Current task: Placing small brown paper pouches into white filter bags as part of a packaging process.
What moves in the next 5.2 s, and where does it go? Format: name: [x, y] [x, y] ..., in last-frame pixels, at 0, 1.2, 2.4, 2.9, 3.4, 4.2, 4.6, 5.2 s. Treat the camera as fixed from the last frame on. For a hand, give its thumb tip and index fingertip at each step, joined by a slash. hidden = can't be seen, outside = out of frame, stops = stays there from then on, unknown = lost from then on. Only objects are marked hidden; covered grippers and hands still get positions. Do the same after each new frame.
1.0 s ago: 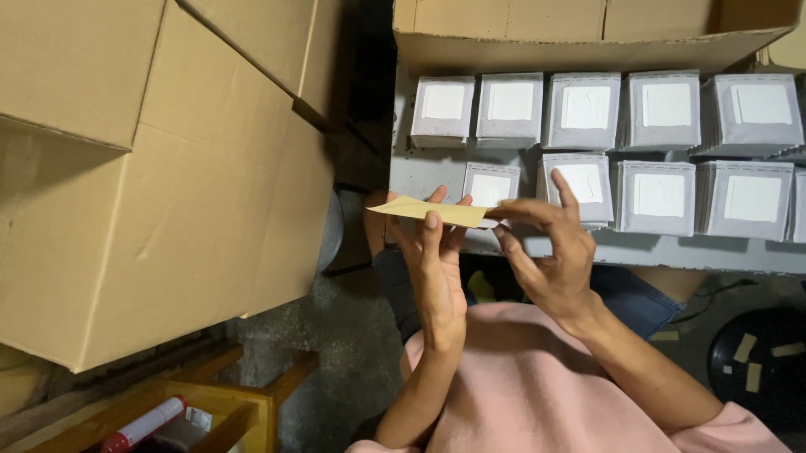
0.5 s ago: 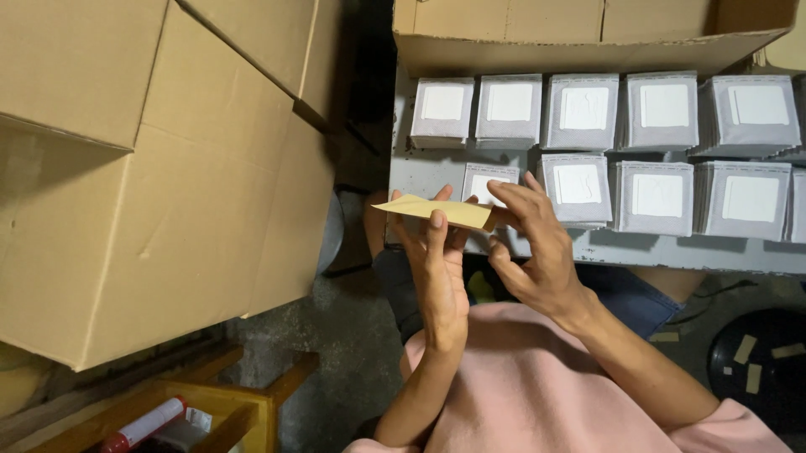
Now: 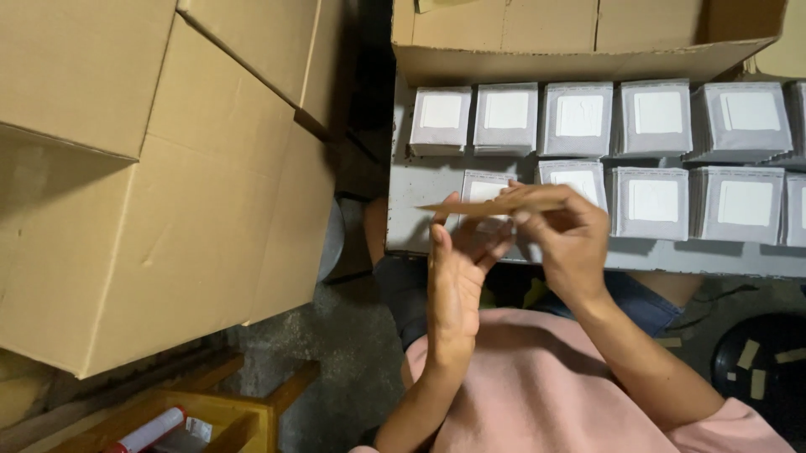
brown paper pouch: [485, 206] [480, 163] outside outside outside stops
brown paper pouch: [783, 55] [783, 55] [783, 55] [783, 55] [783, 55] [783, 55] [783, 55] outside
left hand: [437, 224]/[453, 194] [445, 151]/[448, 171] outside outside outside [423, 88]/[416, 56] [449, 150]/[444, 125] [456, 169]/[449, 148]
right hand: [513, 212]/[521, 203] [515, 215]/[513, 230] outside outside outside outside [792, 75]/outside outside

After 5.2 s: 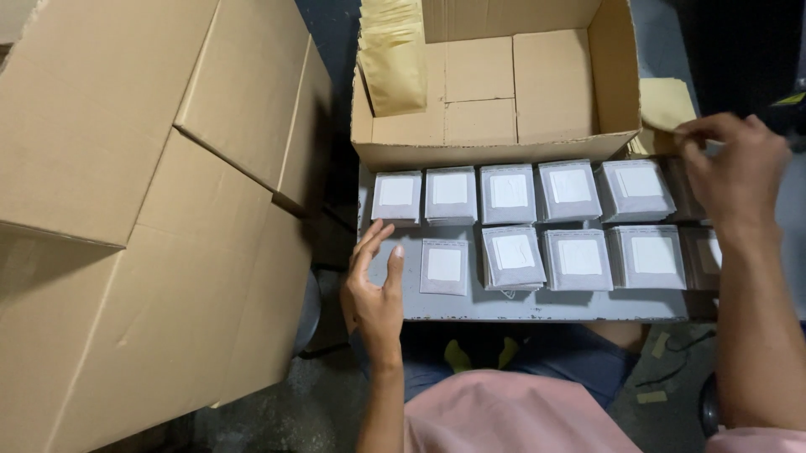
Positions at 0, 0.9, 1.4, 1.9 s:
brown paper pouch: [666, 108] [501, 243] [499, 260] [504, 266]
left hand: [398, 246]/[394, 229] [473, 258]/[475, 254] [474, 270]/[466, 249] [484, 286]/[472, 283]
right hand: [687, 139]/[688, 128] [526, 261]/[545, 207] [529, 257]/[536, 235] [525, 251]/[528, 244]

